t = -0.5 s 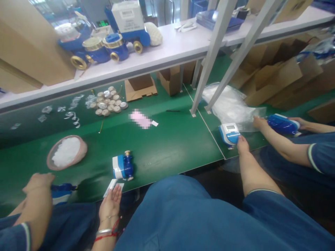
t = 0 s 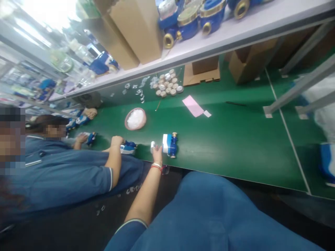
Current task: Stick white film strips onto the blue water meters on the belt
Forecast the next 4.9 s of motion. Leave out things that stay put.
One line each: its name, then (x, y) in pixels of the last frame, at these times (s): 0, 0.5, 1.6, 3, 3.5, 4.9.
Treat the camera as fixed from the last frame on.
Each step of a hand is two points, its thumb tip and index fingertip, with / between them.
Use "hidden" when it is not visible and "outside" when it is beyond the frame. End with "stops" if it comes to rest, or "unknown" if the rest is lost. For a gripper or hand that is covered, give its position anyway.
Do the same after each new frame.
white film strip sheet: (154, 146) (163, 142) (186, 157) (177, 160) (171, 159) (169, 156)
blue and white water meter: (170, 144) (175, 145) (186, 148) stops
left hand: (160, 147)/(155, 145) (170, 146)/(168, 143) (188, 163)/(192, 162) (184, 165)/(186, 161) (175, 163)/(176, 160) (173, 161)/(174, 158)

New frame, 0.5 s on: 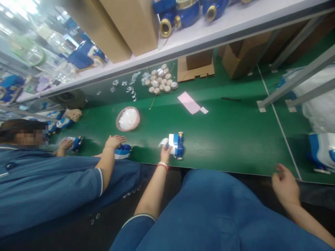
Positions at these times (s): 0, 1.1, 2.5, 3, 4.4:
white film strip sheet: (164, 143) (196, 159) (185, 162) (177, 160) (174, 158)
blue and white water meter: (176, 145) (192, 148) stops
left hand: (172, 147)/(169, 143) (199, 165)/(202, 163) (194, 167)/(195, 162) (182, 165)/(181, 161) (179, 163)/(179, 159)
right hand: (278, 174)/(281, 164) (201, 160)/(200, 158) (190, 163)/(188, 164) (199, 138)/(198, 139) (195, 139)/(195, 139)

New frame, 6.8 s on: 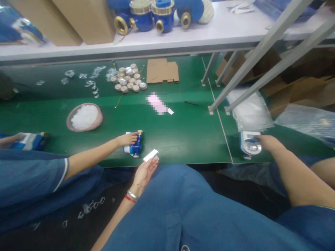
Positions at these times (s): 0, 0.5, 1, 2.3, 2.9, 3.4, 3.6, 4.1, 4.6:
white film strip sheet: (151, 155) (145, 159) (149, 156) (132, 163) (114, 164) (115, 164) (113, 165) stops
left hand: (152, 159)/(155, 157) (146, 162)/(148, 161) (146, 160)/(152, 159) (130, 164)/(136, 163) (111, 167)/(117, 165) (112, 167)/(117, 165) (110, 167)/(116, 166) stops

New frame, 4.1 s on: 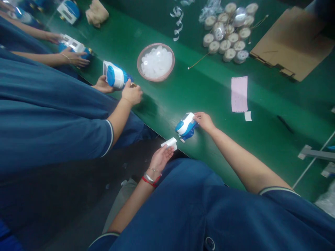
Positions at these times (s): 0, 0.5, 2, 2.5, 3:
white film strip sheet: (169, 144) (168, 144) (219, 168) (226, 167) (226, 170)
left hand: (167, 146)/(170, 146) (166, 146)/(169, 146) (215, 170)/(219, 170) (221, 169)/(224, 169) (220, 171)/(225, 171)
right hand: (195, 118)/(194, 119) (179, 132)/(177, 121) unknown

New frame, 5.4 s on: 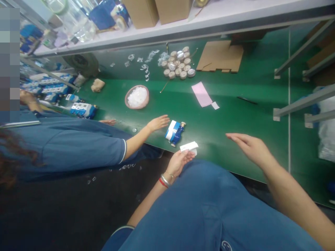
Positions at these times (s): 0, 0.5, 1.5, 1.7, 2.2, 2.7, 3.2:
white film strip sheet: (189, 147) (181, 150) (175, 153) (173, 154) (165, 149) (156, 145) (157, 145)
left hand: (187, 152)/(192, 152) (180, 154)/(186, 154) (178, 156)/(183, 156) (176, 155)/(180, 156) (166, 154)/(169, 151) (158, 149)/(160, 147) (158, 149)/(161, 147)
right hand: (235, 140)/(228, 137) (191, 152)/(188, 148) (179, 154)/(178, 155) (177, 154)/(176, 155) (174, 129)/(174, 131) (175, 123)/(176, 125) (176, 123)/(176, 125)

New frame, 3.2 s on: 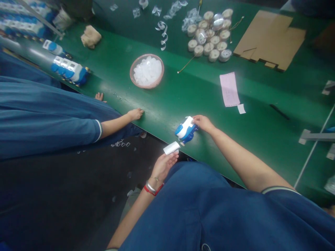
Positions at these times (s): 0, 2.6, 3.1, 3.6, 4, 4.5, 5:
white film strip sheet: (172, 148) (223, 158) (226, 157) (238, 166) (239, 174) (246, 172) (251, 172)
blue and white water meter: (186, 130) outside outside outside stops
left hand: (173, 155)/(175, 151) (219, 165)/(225, 163) (222, 163)/(226, 161) (236, 171)/(235, 168) (244, 189)/(236, 184) (249, 188)/(253, 179) (248, 190)/(251, 181)
right hand: (193, 122)/(193, 122) outside unknown

